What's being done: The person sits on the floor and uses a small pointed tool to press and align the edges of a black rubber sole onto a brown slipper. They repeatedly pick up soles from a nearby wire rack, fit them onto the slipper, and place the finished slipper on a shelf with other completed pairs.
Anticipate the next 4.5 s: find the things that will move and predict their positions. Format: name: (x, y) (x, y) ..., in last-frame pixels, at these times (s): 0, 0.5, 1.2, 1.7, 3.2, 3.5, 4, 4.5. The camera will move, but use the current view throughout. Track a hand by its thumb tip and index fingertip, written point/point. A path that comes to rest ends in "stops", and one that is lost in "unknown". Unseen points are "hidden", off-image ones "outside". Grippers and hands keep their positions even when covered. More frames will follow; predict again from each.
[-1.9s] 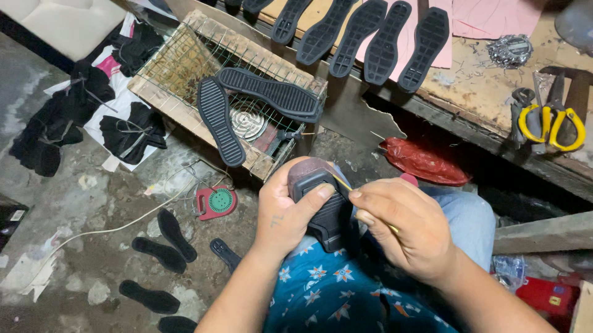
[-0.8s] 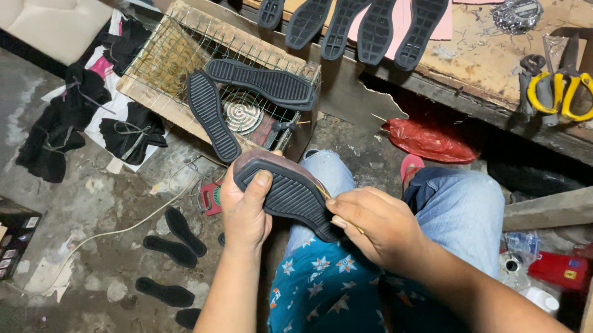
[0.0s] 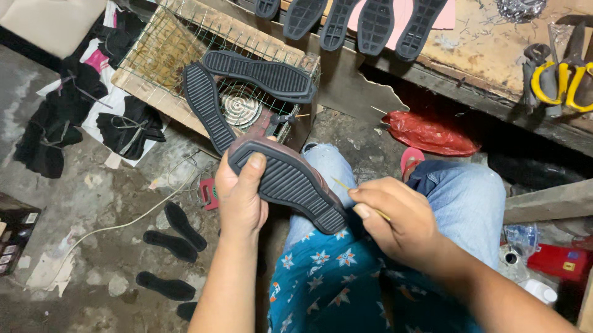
brown slipper on a wooden last: (278, 155) (336, 133) (355, 130) (359, 128) (373, 127) (385, 151) (398, 184) (407, 173)
black ribbed rubber sole: (287, 185) (350, 163) (372, 134) (375, 134) (376, 162) (397, 148) (403, 170) (413, 188)
thin yellow pointed tool: (363, 201) (386, 178) (386, 164) (393, 159) (423, 114) (461, 114) (463, 158) (467, 175)
left hand: (261, 155)/(259, 138) (370, 131)/(355, 115) (389, 133)/(374, 121) (389, 138)/(375, 119) (396, 153)/(359, 104) (369, 197)/(358, 148) (372, 190)/(374, 160) (381, 199)/(377, 181)
right hand: (359, 208)/(355, 194) (379, 184)/(378, 168) (377, 171)/(378, 158) (387, 162)/(387, 149) (397, 126)/(396, 106) (440, 108)/(436, 121) (448, 147)/(437, 163) (449, 173)/(443, 164)

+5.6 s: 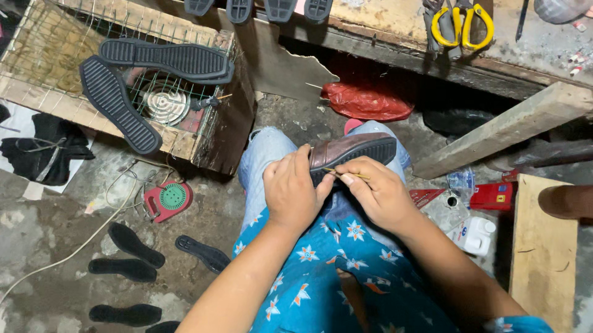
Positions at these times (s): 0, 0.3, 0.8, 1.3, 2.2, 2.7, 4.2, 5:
brown slipper on a wooden last: (345, 148) (343, 148) (339, 146) (335, 147) (339, 147) (343, 146) (352, 146) (316, 125)
black ribbed rubber sole: (357, 157) (356, 156) (348, 157) (336, 167) (350, 161) (356, 157) (365, 171) (372, 172)
thin yellow pointed tool: (347, 174) (338, 175) (344, 169) (362, 158) (394, 152) (394, 152) hidden (430, 126)
left hand: (331, 177)/(307, 146) (330, 177)/(307, 146) (329, 176)/(304, 147) (328, 175)/(302, 146) (330, 174)/(307, 147) (334, 171)/(312, 144) (337, 163)/(322, 138) (311, 161)/(313, 98)
right hand: (347, 178)/(342, 170) (340, 180)/(334, 171) (341, 171)/(338, 165) (358, 160)/(357, 153) (391, 153)/(388, 147) (394, 152)/(390, 147) (395, 166)/(400, 161) (407, 126)/(423, 115)

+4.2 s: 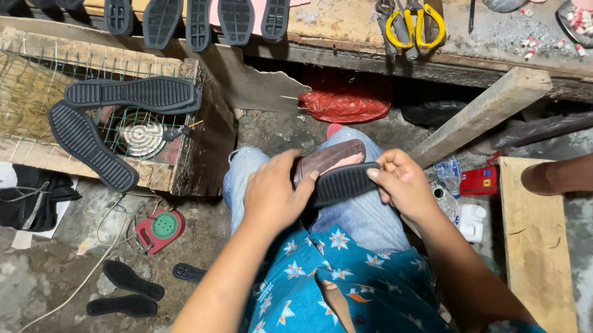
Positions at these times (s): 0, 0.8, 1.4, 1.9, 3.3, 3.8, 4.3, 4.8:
brown slipper on a wooden last: (326, 159) (286, 148) (206, 95) (201, 88) outside outside outside outside
black ribbed rubber sole: (341, 183) (350, 182) (364, 172) (364, 172) hidden hidden hidden (357, 169)
thin yellow pointed tool: hidden (400, 128) hidden hidden hidden hidden (274, 123) (335, 177)
left hand: (313, 179)/(295, 155) (279, 186)/(274, 122) (183, 77)/(176, 52) (186, 73)/(158, 55) (218, 128)/(209, 121) (227, 120)/(216, 115) (211, 133)/(207, 133) (241, 152)/(230, 145)
right hand: (372, 173)/(376, 166) (378, 130)/(391, 118) (302, 141)/(285, 140) (291, 136)/(266, 139) outside outside (283, 148)/(269, 124) (346, 195)/(332, 174)

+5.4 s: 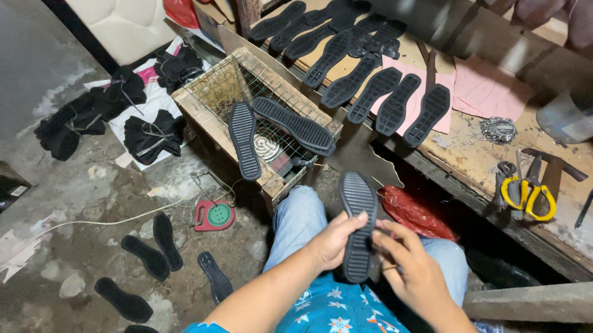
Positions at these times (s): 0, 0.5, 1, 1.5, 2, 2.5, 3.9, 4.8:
black ribbed rubber sole: (358, 227) (306, 180) (299, 181) (368, 223) (361, 237) (373, 223) (344, 220) (254, 150)
black ribbed rubber sole: (245, 140) (245, 140) (245, 140) (245, 140) (243, 136) (299, 165) (342, 216) (254, 146)
thin yellow pointed tool: (389, 267) (430, 238) (424, 236) (405, 241) (384, 246) hidden hidden (427, 231)
left hand: (362, 212)/(373, 212) (292, 166)/(324, 168) (276, 163)/(311, 164) (314, 160)/(307, 163) (246, 134)/(224, 130) (297, 176)/(303, 150) (346, 215)/(351, 199) (258, 138)/(245, 127)
right hand: (385, 264)/(377, 238) (423, 239)/(431, 234) (419, 238)/(426, 235) (368, 235)/(365, 223) (366, 248)/(365, 238) (381, 239)/(376, 227) (361, 236)/(362, 221) (417, 233)/(423, 228)

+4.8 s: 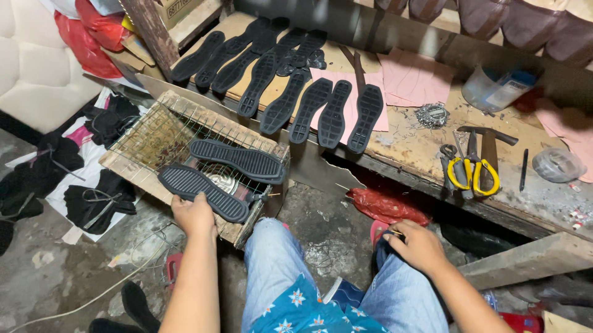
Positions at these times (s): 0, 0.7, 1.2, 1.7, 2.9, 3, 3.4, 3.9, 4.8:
black ribbed rubber sole: (258, 84) (258, 84) (263, 67) (265, 77) (281, 179) (271, 185) (267, 191) (264, 190) (266, 200)
thin yellow pointed tool: (395, 233) (386, 228) stops
left hand: (201, 186)/(184, 178) (253, 132)/(247, 127) (260, 83)/(247, 68) (274, 93)/(258, 55) (260, 170)/(277, 142) (252, 168)/(285, 140) (246, 164)/(300, 140) (236, 163)/(287, 137) (224, 167)/(284, 157)
right hand: (386, 238)/(391, 230) (380, 228)/(386, 226) (371, 219)/(377, 211) (379, 226)/(383, 222) (384, 228)/(389, 224) (383, 228)/(389, 222) (383, 228)/(389, 220) (383, 227)/(389, 222) (384, 228)/(390, 226)

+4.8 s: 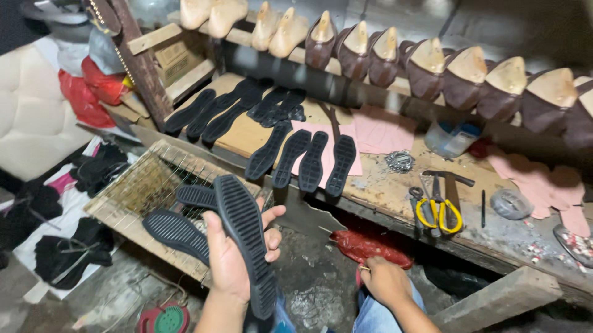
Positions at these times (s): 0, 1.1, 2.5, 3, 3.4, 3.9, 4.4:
black ribbed rubber sole: (246, 242) (249, 227) (208, 231) (232, 217) (235, 218) (204, 235) (191, 239)
brown slipper on a wooden last: hidden hidden hidden hidden hidden (393, 91) (378, 109)
left hand: (208, 211)/(263, 202) (240, 217)/(262, 206) (178, 213)/(215, 197) (217, 219)/(219, 202) (221, 218)/(225, 206) (185, 217)/(183, 208) (174, 225)/(162, 221)

